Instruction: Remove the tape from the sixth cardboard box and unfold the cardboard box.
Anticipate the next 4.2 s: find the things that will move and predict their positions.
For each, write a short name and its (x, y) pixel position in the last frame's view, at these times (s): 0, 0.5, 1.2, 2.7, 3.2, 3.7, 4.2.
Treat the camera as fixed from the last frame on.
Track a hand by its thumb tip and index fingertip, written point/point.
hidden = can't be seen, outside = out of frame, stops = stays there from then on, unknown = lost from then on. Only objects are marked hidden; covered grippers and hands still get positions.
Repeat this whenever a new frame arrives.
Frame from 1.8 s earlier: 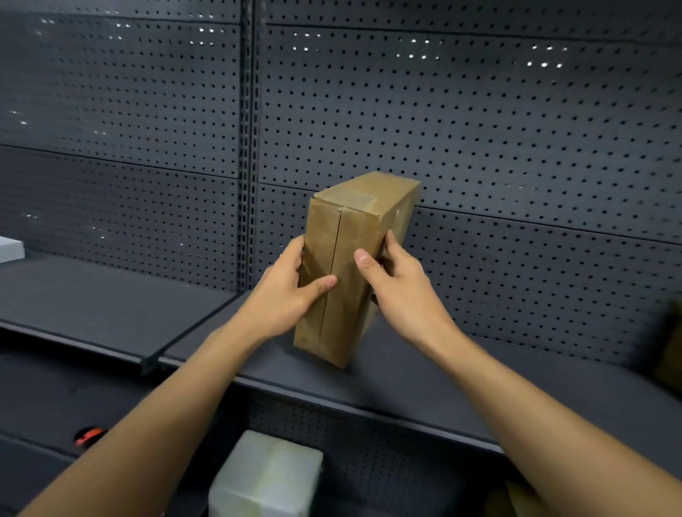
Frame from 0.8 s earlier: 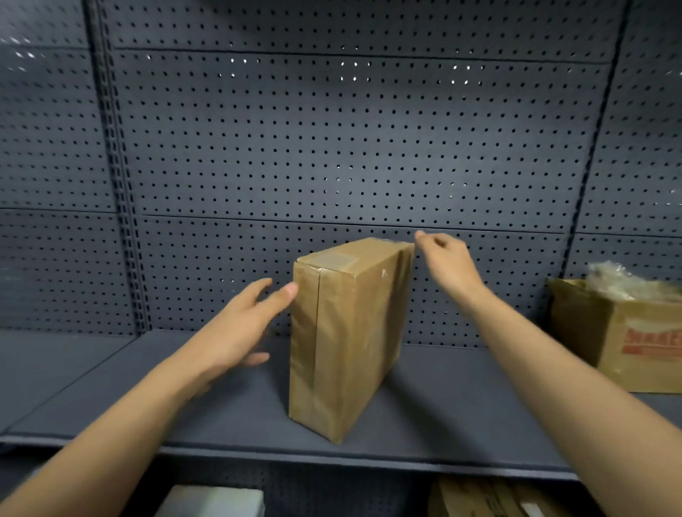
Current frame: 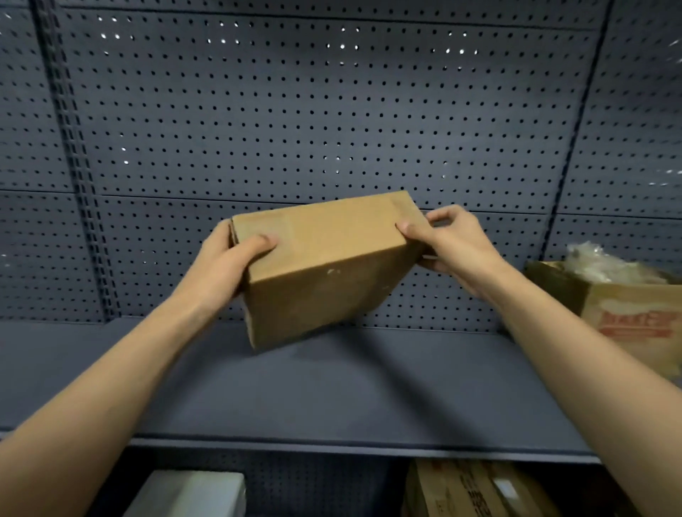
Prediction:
flat brown cardboard box: (328, 267) (338, 356) (335, 361) stops
left hand: (278, 234)/(268, 225) (285, 377)/(286, 329) (372, 358)/(360, 326) stops
right hand: (397, 223)/(418, 221) (398, 387)/(422, 325) (404, 387)/(419, 349) (411, 384)/(418, 352) (406, 385)/(418, 352) stops

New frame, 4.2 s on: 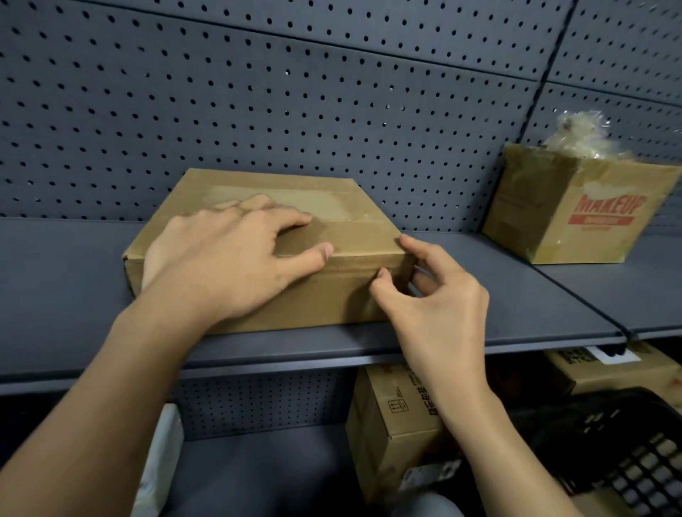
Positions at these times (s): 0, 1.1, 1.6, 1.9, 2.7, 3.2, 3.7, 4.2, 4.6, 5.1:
flat brown cardboard box: (271, 249) (272, 251) (271, 251) (271, 252) (270, 252) (273, 252) (263, 251) (215, 254) (204, 259) (183, 266)
clear packing tape: hidden hidden (394, 281) (404, 290) (405, 290) (431, 290) (408, 301) (340, 329) (330, 317) (356, 308)
left hand: (339, 237)/(316, 204) (338, 238)/(315, 206) (338, 239)/(316, 205) (339, 239)/(314, 205) (338, 238)/(319, 204) (343, 237)/(319, 206) (311, 233)/(302, 207) (338, 303)/(304, 217) (320, 309)/(301, 221) (275, 318)/(282, 231)
right hand: (379, 270)/(395, 232) (380, 273)/(409, 241) (382, 272)/(380, 284) (390, 278)/(393, 293) (394, 286)/(403, 308) (446, 278)/(450, 279) (427, 291)/(409, 279) (361, 316)/(340, 304) (353, 301)/(333, 300) (389, 294)/(341, 271)

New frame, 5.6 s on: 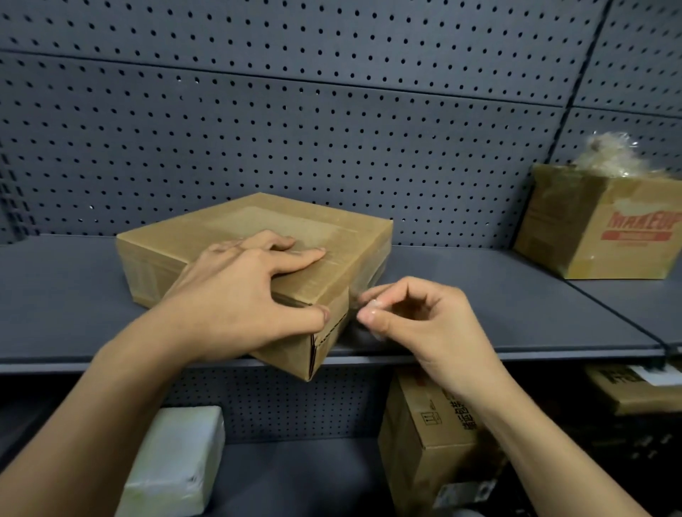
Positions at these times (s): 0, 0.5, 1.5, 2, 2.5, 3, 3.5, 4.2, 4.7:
flat brown cardboard box: (262, 275) (261, 276) (264, 276) (268, 278) (271, 278) (269, 281) (275, 271) (284, 279) (276, 281)
clear packing tape: (371, 314) (372, 307) (360, 309) (363, 309) (399, 294) (424, 284) (429, 285) (403, 300) (438, 294)
left hand: (336, 313)/(334, 245) (331, 317)/(335, 245) (343, 291)/(331, 256) (349, 282)/(339, 226) (333, 298)/(339, 236) (307, 294)/(324, 241) (362, 273)/(352, 232) (344, 282)/(354, 233) (327, 292)/(343, 241)
right hand: (357, 317)/(368, 314) (364, 294)/(375, 302) (363, 310)/(347, 295) (353, 296)/(354, 294) (417, 281)/(414, 286) (443, 262)/(413, 262) (403, 278)/(427, 287) (413, 266)/(398, 278) (474, 249)/(436, 243)

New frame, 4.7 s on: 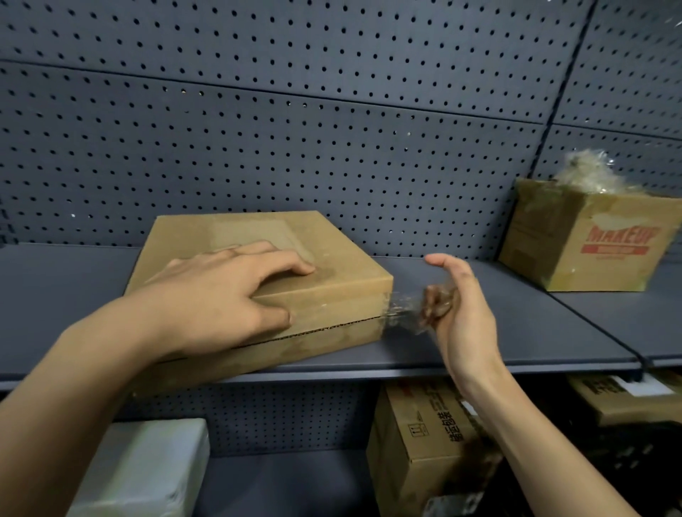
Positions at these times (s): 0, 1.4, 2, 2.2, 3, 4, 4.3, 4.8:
flat brown cardboard box: (256, 296) (213, 278) (200, 284) (199, 284) (269, 286) (288, 282) (286, 283) (283, 283)
clear packing tape: (420, 309) (460, 301) hidden hidden hidden hidden hidden hidden
left hand: (307, 308)/(325, 257) (304, 284)/(316, 243) (322, 253)/(313, 252) (350, 295)/(316, 250) (250, 335)/(302, 267) (311, 283)/(316, 253) (304, 289)/(304, 269) (302, 286)/(302, 263)
right hand: (455, 264)/(418, 258) (466, 288)/(443, 282) (394, 278)/(365, 269) (363, 241)/(352, 261) (367, 235)/(367, 246) (355, 318)/(386, 259) (341, 314)/(390, 268) (339, 307)/(388, 271)

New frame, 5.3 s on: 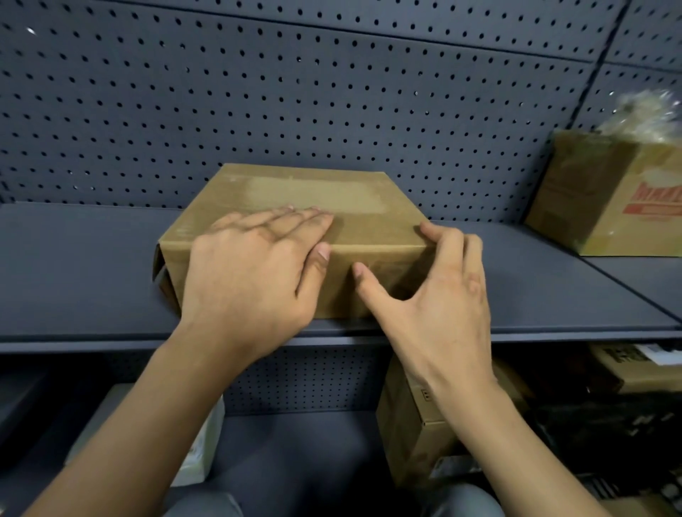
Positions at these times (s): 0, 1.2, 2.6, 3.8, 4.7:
flat brown cardboard box: (300, 240) (300, 241) (303, 242) (286, 241) (277, 250)
clear packing tape: hidden (405, 290) (482, 293) (419, 285) (395, 292)
left hand: (318, 241)/(317, 218) (318, 241)/(316, 217) (320, 235)/(325, 217) (395, 256)/(351, 213) (351, 271)/(330, 217)
right hand: (356, 268)/(415, 224) (352, 263)/(381, 275) (530, 262)/(527, 280) (390, 297)/(393, 279) (353, 326)/(368, 255)

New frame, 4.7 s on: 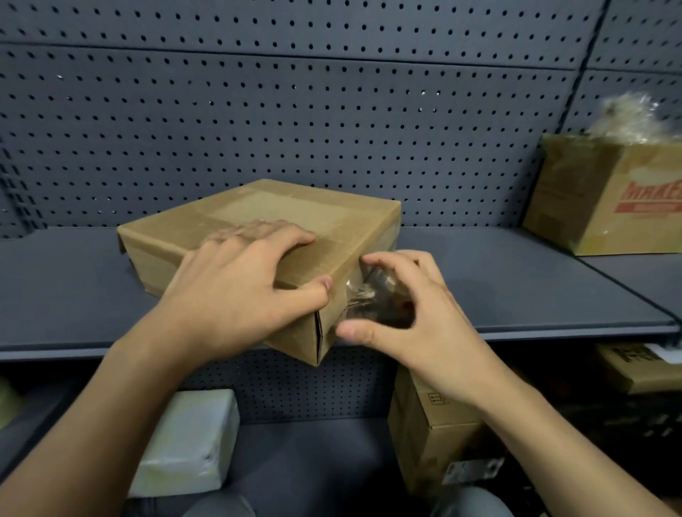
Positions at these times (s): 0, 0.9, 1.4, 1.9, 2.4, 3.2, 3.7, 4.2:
flat brown cardboard box: (272, 261) (254, 264) (249, 262) (267, 263) (268, 269) (253, 260) (245, 257) (239, 257)
clear packing tape: (378, 295) (411, 282) (414, 243) (392, 257) (443, 277) (407, 310) (392, 297) (402, 295)
left hand: (333, 278)/(321, 230) (262, 284)/(286, 234) (320, 260)/(323, 216) (341, 287)/(333, 209) (278, 308)/(321, 229) (342, 225)/(335, 202) (318, 224)/(331, 204) (294, 241)/(326, 218)
right hand: (338, 326)/(356, 263) (424, 274)/(411, 272) (382, 217)/(390, 238) (354, 271)/(376, 257) (421, 286)/(424, 284) (373, 311)/(363, 254) (387, 289)/(381, 309) (411, 246)/(396, 272)

